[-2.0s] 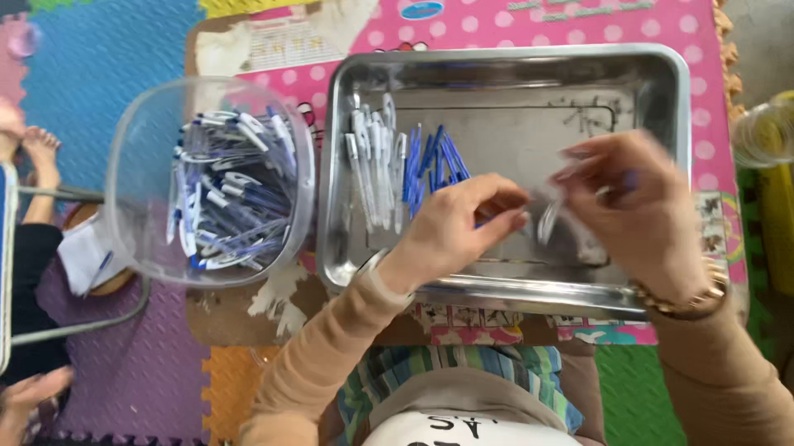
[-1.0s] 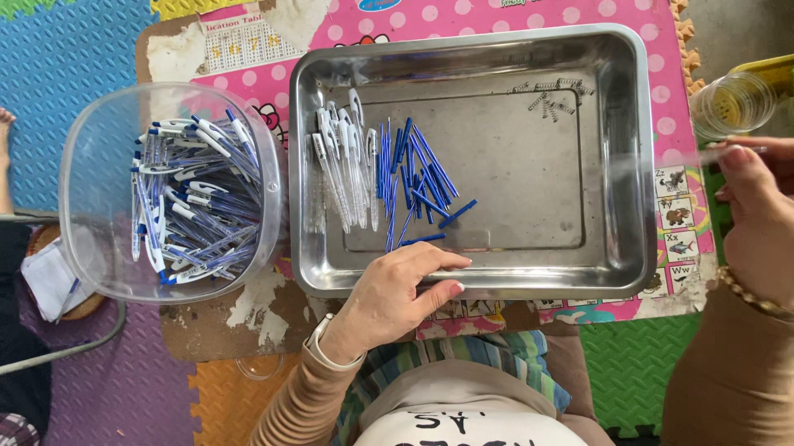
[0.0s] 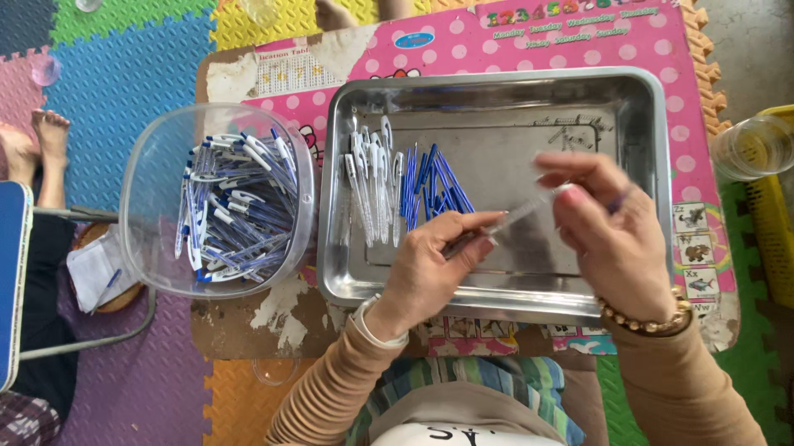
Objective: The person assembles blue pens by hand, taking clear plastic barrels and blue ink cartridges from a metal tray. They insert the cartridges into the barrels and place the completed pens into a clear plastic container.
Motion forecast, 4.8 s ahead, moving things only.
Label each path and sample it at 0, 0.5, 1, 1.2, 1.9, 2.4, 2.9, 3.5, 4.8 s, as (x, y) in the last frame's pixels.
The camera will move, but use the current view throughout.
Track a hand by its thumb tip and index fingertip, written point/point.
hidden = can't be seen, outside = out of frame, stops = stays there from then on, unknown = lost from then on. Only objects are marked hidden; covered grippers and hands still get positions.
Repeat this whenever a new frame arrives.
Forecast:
clear pen barrel with white clip: (509, 219) (475, 225) (483, 220) (471, 231) (457, 264) (476, 280) (511, 235) (493, 244) (483, 249)
thin blue ink cartridge: (620, 198) (586, 194) (555, 191) (544, 186) (521, 213) (553, 230) (612, 215) (605, 229) (589, 232)
left hand: (493, 245)/(501, 217) (466, 239)/(477, 215) (463, 238)/(491, 230) (456, 243)/(489, 240) (445, 270)/(479, 276) (462, 279)/(499, 293) (450, 258)/(450, 247) (418, 253)/(424, 241) (407, 252)/(414, 257)
right hand: (562, 190)/(544, 162) (564, 187)/(550, 178) (518, 196)/(504, 193) (511, 196)/(496, 194) (493, 223)/(480, 225) (520, 238)/(504, 235) (577, 210)/(570, 211) (566, 226)/(554, 231) (556, 229)/(549, 244)

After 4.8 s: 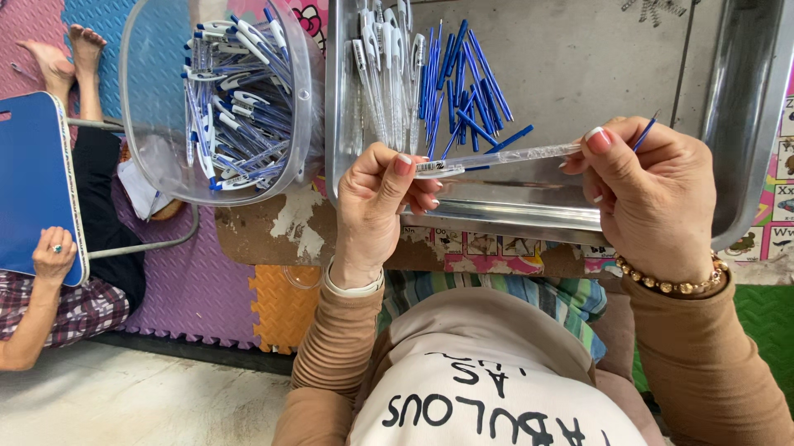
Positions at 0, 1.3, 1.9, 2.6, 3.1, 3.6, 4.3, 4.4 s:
clear pen barrel with white clip: (499, 159) (771, 149) outside (788, 135) (605, 152) (525, 143) (358, 80) (336, 92)
thin blue ink cartridge: (643, 135) hidden hidden hidden hidden (614, 183) (408, 108) (382, 112)
left hand: (405, 162)/(417, 169) (481, 194)/(482, 195) (483, 194)/(483, 197) (475, 192)/(479, 197) (406, 170)/(411, 173) (427, 147)/(430, 155) (431, 148)/(434, 150) (430, 154)/(435, 150)
right hand: (597, 131)/(585, 153) outside outside outside (696, 144)/(687, 124) (561, 170)/(556, 145) (390, 122)/(379, 102) (367, 120)/(352, 105)

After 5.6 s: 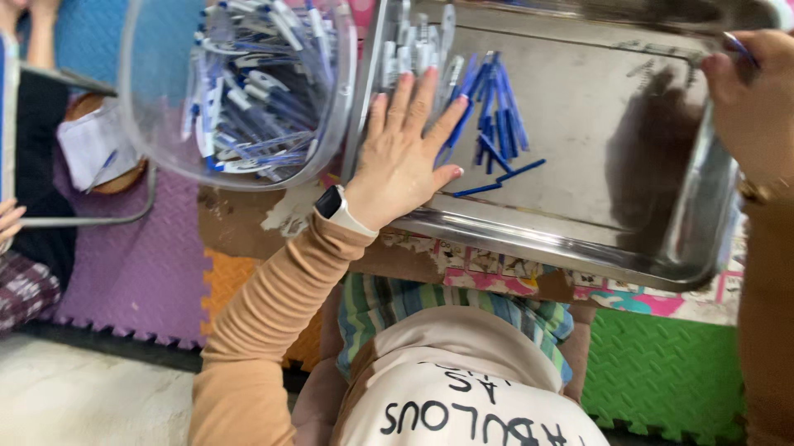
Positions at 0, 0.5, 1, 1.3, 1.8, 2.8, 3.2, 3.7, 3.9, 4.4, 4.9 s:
thin blue ink cartridge: (741, 50) (662, 113) (572, 186) hidden hidden hidden hidden hidden (604, 180) (666, 194) (607, 213)
clear pen barrel with white clip: hidden hidden hidden (216, 56) (460, 170) (525, 171) (522, 176) (519, 168) (523, 177) (523, 200) (580, 171)
blue pen plunger: hidden hidden hidden hidden (537, 166) (557, 138) (543, 144) (542, 134) (561, 147) (656, 150) (611, 176)
thin blue ink cartridge: hidden hidden hidden (170, 32) (453, 182) hidden hidden hidden hidden hidden hidden
left hand: (460, 171)/(461, 95) (399, 117)/(410, 95) (201, 94)/(186, 68) (215, 48)/(172, 17) (458, 177)/(441, 161) (501, 201)/(517, 173) (505, 205)/(517, 175) (502, 195)/(511, 167) (504, 198)/(517, 177) (499, 212)/(521, 198) (572, 173)/(565, 183)
right hand: (705, 57)/(719, 44) (627, 151)/(612, 131) (578, 192)/(563, 170) (531, 206)/(518, 185) (538, 183)/(535, 165) (532, 198)/(527, 190) (529, 199)/(525, 193) (528, 193)/(523, 182) (570, 176)/(558, 157) (692, 136)/(672, 136) (612, 170)/(592, 172)

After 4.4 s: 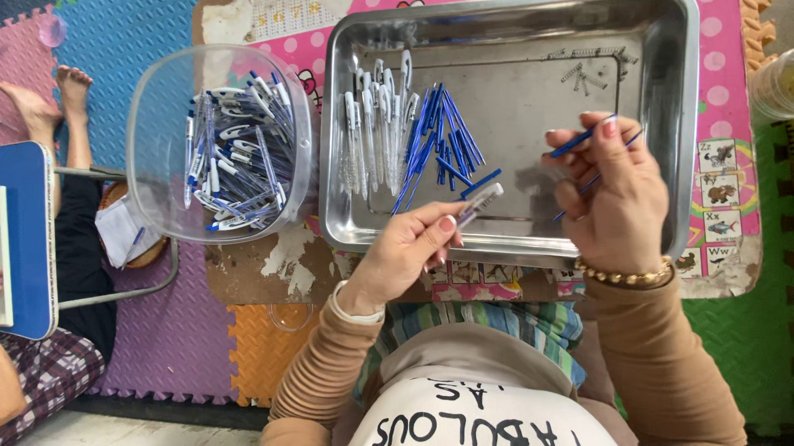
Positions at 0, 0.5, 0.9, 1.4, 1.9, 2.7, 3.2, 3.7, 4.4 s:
thin blue ink cartridge: (595, 180) (550, 206) (577, 190) (581, 202) hidden hidden hidden hidden hidden
clear pen barrel with white clip: (473, 208) (509, 173) (458, 179) (464, 180) (448, 153) (479, 143) hidden hidden hidden
blue pen plunger: (573, 142) (543, 172) (583, 159) (585, 164) (614, 136) (516, 147) (483, 156) stops
thin blue ink cartridge: hidden hidden (520, 168) (516, 180) (561, 181) (514, 177) (484, 175) stops
left hand: (451, 222)/(473, 206) (494, 176)/(487, 186) (442, 185)/(454, 162) (466, 192)/(457, 188) (448, 171)/(446, 174) (476, 170)/(475, 166) (373, 156)/(357, 105) (257, 173)/(279, 153) (403, 207)/(404, 173)
right hand: (600, 125)/(587, 127) (545, 167)/(528, 172) (552, 169)/(544, 167) (557, 169)/(546, 172) (597, 142)/(610, 164) (482, 163)/(487, 158) (618, 46)/(622, 37) unknown

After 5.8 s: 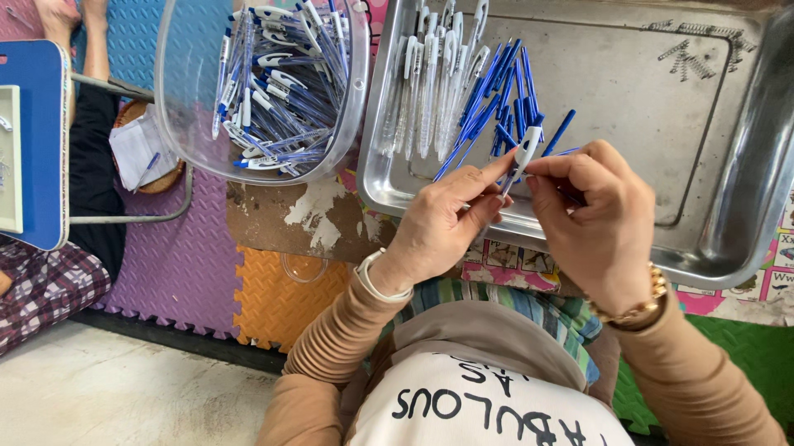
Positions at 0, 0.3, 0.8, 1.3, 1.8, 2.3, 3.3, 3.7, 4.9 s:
thin blue ink cartridge: hidden hidden hidden hidden hidden hidden (649, 151) (670, 154) (631, 125)
clear pen barrel with white clip: (519, 165) (512, 163) (511, 168) (515, 173) (517, 176) (519, 171) (528, 146) (497, 133) (464, 86)
blue pen plunger: (537, 121) (527, 118) (527, 126) (529, 127) (532, 132) (535, 125) (601, 173) (660, 136) hidden
thin blue ink cartridge: hidden hidden hidden hidden hidden hidden (606, 120) (645, 122) hidden
left hand: (500, 199)/(512, 152) (495, 201)/(504, 154) (496, 207)/(502, 158) (499, 209)/(506, 163) (499, 215)/(507, 168) (502, 205)/(509, 159) (510, 146)/(526, 131) (502, 151)/(502, 136) (449, 108)/(471, 52)
right hand: (538, 175)/(530, 169) (527, 173)/(522, 168) (532, 176)/(523, 173) (528, 185)/(528, 178) (532, 185)/(527, 181) (528, 184)/(526, 171) (622, 125)/(588, 120) (657, 111)/(629, 115) (596, 137)/(582, 131)

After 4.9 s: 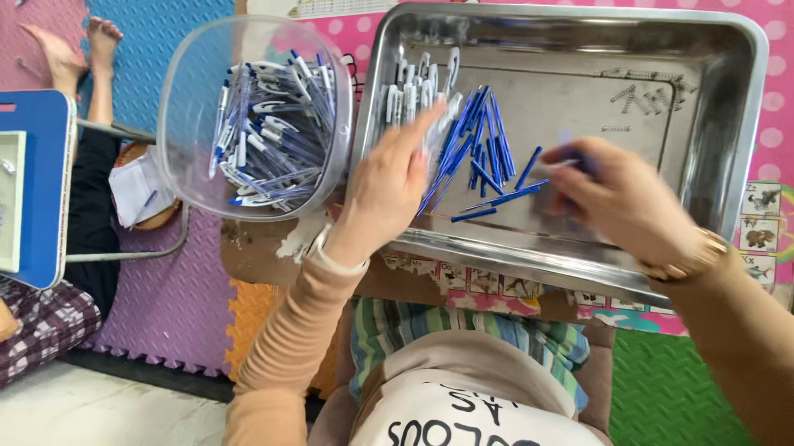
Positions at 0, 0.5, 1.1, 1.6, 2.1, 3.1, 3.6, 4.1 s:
thin blue ink cartridge: (583, 161) (533, 163) hidden hidden hidden (479, 223) (543, 191) (536, 199)
clear pen with blue ink and white clip: hidden hidden hidden hidden (227, 106) (306, 152) (512, 219) (496, 197)
left hand: (423, 150)/(438, 102) (398, 195)/(400, 154) (262, 138)/(253, 115) (268, 156)/(252, 124) (259, 135)/(228, 133) (307, 149)/(292, 116) (489, 236)/(491, 209) (495, 235)/(498, 187)
right hand: (554, 172)/(543, 167) (512, 179)/(493, 163) (486, 182)/(467, 170) (448, 157)/(396, 143) (450, 185)/(445, 151) (486, 239)/(466, 215) (548, 206)/(531, 185) (540, 210)/(535, 184)

